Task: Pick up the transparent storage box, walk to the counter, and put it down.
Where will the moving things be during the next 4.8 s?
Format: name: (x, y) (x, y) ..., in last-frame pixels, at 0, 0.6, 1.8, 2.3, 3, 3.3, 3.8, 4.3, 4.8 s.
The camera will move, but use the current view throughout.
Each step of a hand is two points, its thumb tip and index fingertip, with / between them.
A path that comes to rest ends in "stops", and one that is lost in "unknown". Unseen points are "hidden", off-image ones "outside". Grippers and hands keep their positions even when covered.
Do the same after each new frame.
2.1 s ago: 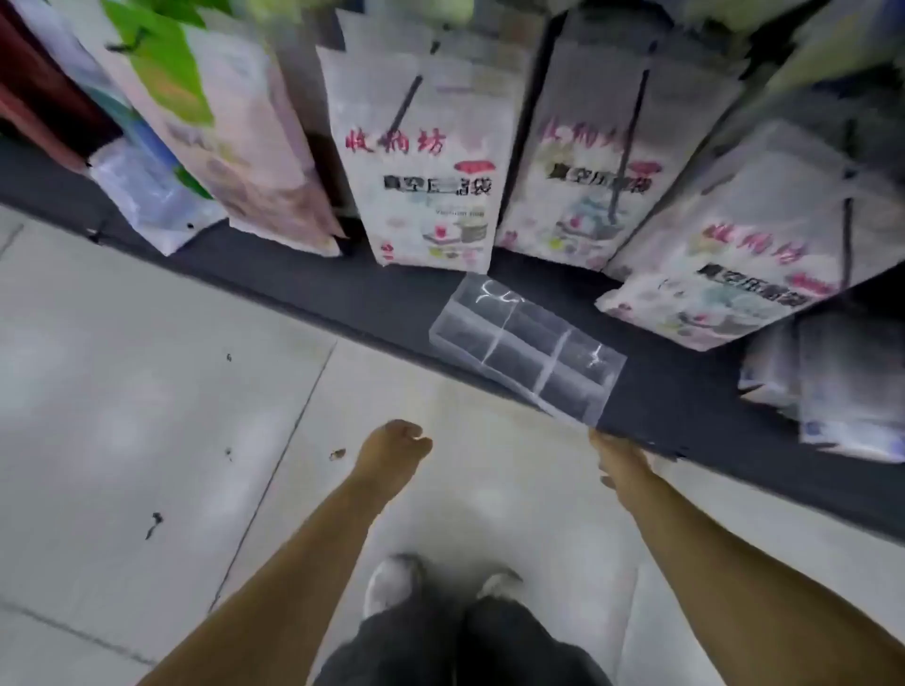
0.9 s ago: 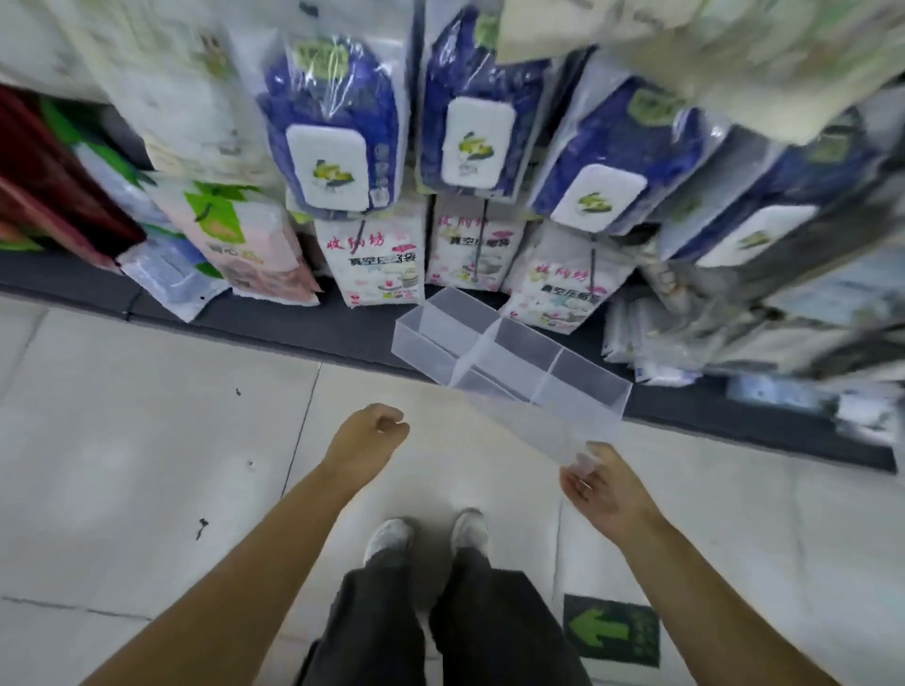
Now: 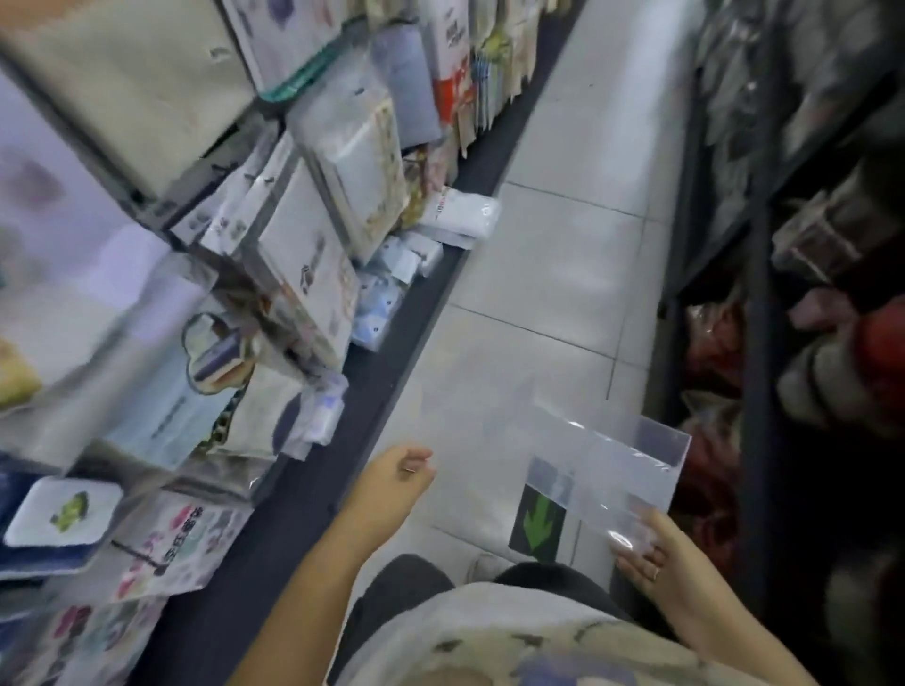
transparent divided storage box: (559, 446) (578, 188) outside outside outside outside outside outside outside
left hand: (430, 465)/(434, 455) (447, 196)/(449, 192) outside outside outside outside outside outside outside
right hand: (632, 511)/(622, 513) (620, 239)/(618, 257) outside outside outside outside outside outside outside

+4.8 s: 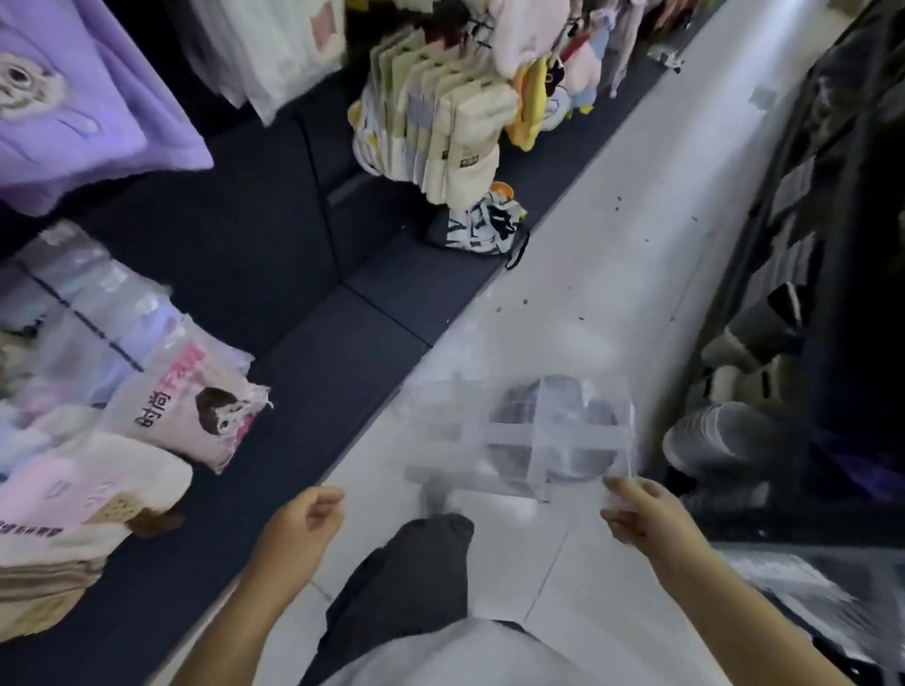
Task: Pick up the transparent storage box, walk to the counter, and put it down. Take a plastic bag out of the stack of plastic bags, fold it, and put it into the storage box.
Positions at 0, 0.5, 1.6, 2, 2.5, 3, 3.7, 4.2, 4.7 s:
transparent divided storage box: (518, 436) (461, 257) (376, 318) (381, 319) (358, 305) (352, 298) stops
left hand: (343, 507)/(348, 498) (389, 302)/(391, 296) (414, 350)/(394, 352) (422, 357)/(398, 353) (422, 355)/(399, 353) (432, 358)/(405, 352) (422, 366)/(427, 367) (429, 341)/(427, 345) (407, 319)/(414, 323)
right hand: (602, 480)/(608, 490) (528, 254)/(532, 269) (415, 294)/(416, 297) (415, 303)/(401, 289) (379, 333)/(362, 315) (428, 340)/(429, 340) (433, 368)/(422, 362) (406, 302)/(408, 305) (423, 313)/(426, 313)

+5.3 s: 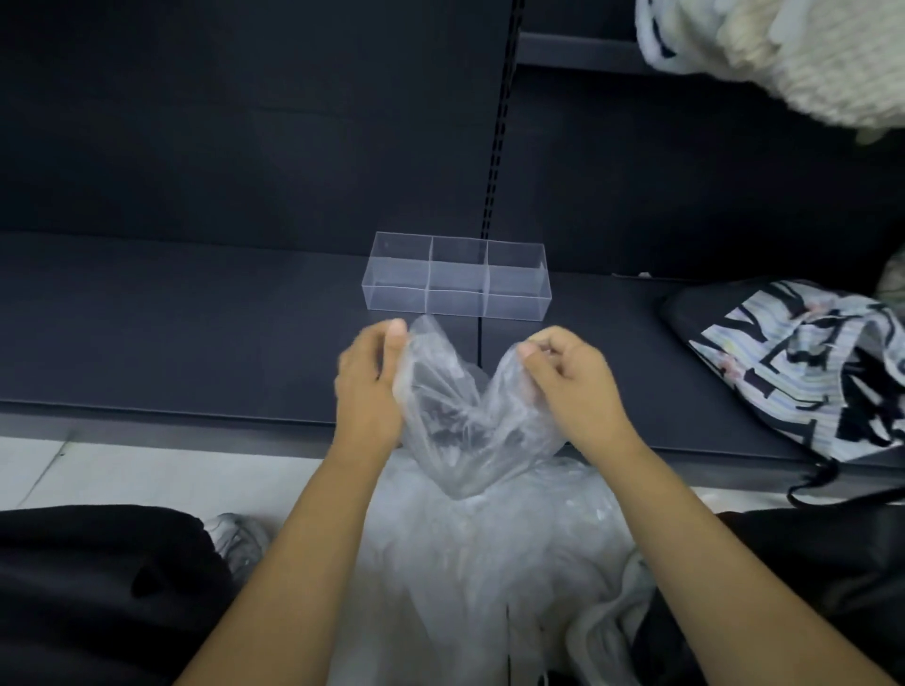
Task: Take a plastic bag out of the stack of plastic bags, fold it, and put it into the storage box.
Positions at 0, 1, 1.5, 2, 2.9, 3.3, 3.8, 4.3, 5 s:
thin clear plastic bag: (474, 413) (483, 435) (457, 407) (448, 411) (446, 380) (442, 382) (457, 385) (492, 382) (475, 382)
left hand: (396, 318)/(416, 331) (477, 356)/(465, 341) (384, 359)/(390, 374) (379, 375)/(384, 386) (389, 405)/(391, 420) (377, 415)/(377, 422) (398, 426)/(395, 436) (431, 371)/(418, 340) (451, 399)/(437, 371)
right hand: (523, 345)/(521, 361) (496, 345)/(504, 369) (576, 354)/(576, 362) (560, 375)/(561, 383) (470, 456)/(470, 476) (556, 441)/(543, 438) (586, 415)/(584, 425) (438, 369)/(442, 345) (520, 395)/(537, 369)

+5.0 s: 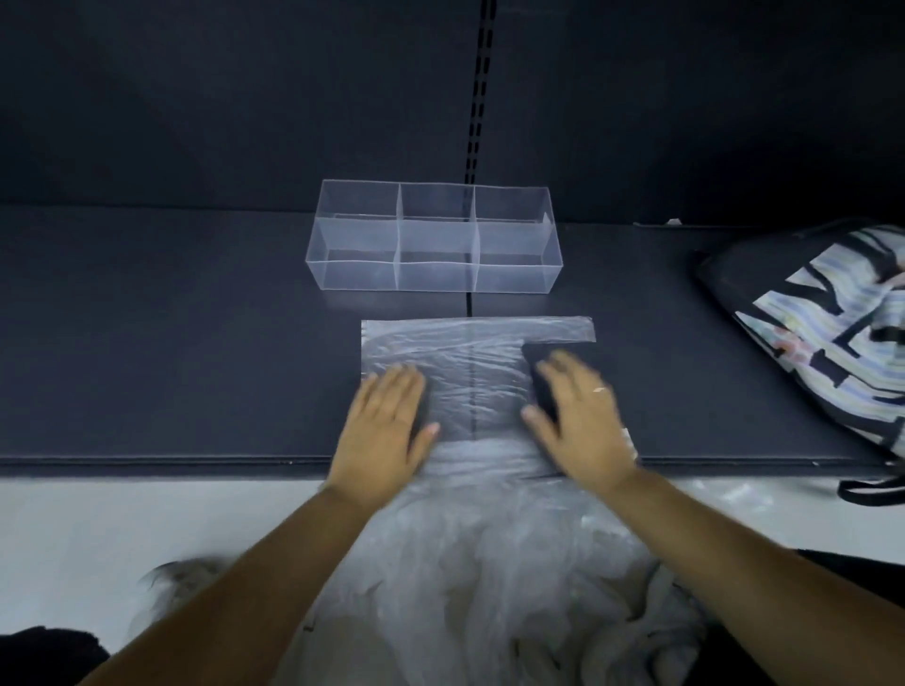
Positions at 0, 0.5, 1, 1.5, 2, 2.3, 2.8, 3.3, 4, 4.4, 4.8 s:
thin clear plastic bag: (467, 389) (451, 388) (455, 374) (466, 369) (485, 360) (455, 370) (455, 365) (458, 383) (461, 380) (479, 375) (476, 379)
left hand: (437, 418)/(416, 375) (415, 456)/(421, 456) (359, 362)/(358, 366) (388, 357)/(402, 338) (436, 395)/(415, 343) (399, 397)/(360, 339) (476, 424)/(459, 368) (427, 427)/(446, 427) (403, 407)/(398, 372) (455, 442)/(431, 389) (468, 442)/(432, 405)
right hand: (527, 403)/(547, 364) (513, 448)/(510, 452) (582, 353)/(581, 347) (580, 333)/(581, 329) (422, 369)/(435, 331) (541, 350)/(562, 313) (518, 395)/(515, 402) (481, 442)/(469, 382) (508, 361)/(513, 377) (418, 417)/(416, 373) (577, 347)/(581, 324)

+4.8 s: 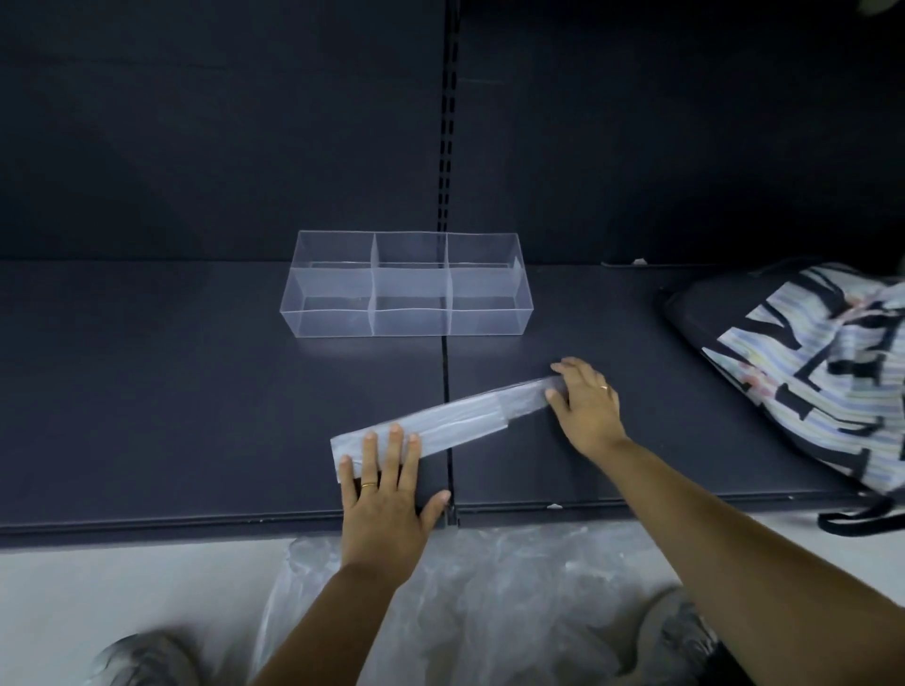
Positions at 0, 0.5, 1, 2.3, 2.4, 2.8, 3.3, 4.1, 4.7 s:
thin clear plastic bag: (452, 423) (454, 443) (418, 458) (404, 420) (403, 428) (417, 462) (404, 459) (403, 455) (399, 445)
left hand: (445, 490)/(409, 452) (436, 491)/(407, 430) (515, 454)/(525, 446) (392, 376)/(418, 379) (389, 380)/(414, 383) (396, 410)/(403, 415) (374, 467)/(388, 481) (465, 528)/(437, 468) (381, 429)/(395, 440)
right hand: (552, 387)/(555, 364) (565, 454)/(567, 441) (538, 385)/(513, 401) (420, 479)/(410, 458) (424, 483)/(416, 473) (454, 482)/(455, 480) (447, 486)/(452, 479) (446, 482)/(450, 475) (420, 452)/(414, 443)

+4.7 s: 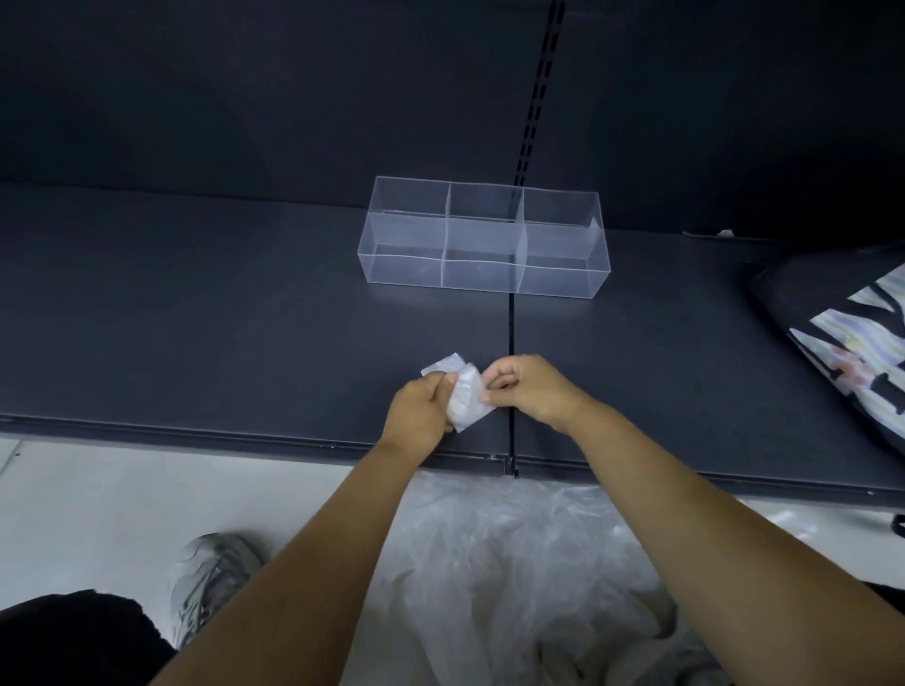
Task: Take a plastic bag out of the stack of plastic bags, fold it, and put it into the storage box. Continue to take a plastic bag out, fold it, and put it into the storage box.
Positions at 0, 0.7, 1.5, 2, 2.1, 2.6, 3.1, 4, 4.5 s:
thin clear plastic bag: (464, 393) (456, 384) (455, 384) (487, 329) (519, 272) (550, 262) (553, 242) (549, 271) (564, 280)
left hand: (448, 376)/(459, 389) (462, 399)/(435, 358) (465, 400)/(417, 354) (441, 384)/(398, 347) (445, 379)/(397, 344) (441, 385)/(402, 361) (439, 384)/(404, 360) (435, 385)/(402, 358) (434, 385)/(402, 351)
right hand: (485, 402)/(479, 392) (456, 368)/(475, 373) (492, 374)/(501, 373) (508, 326)/(515, 309) (538, 267)/(548, 243) (576, 253)/(569, 245) (582, 245)/(573, 232) (545, 250)/(571, 293) (535, 522)/(573, 525)

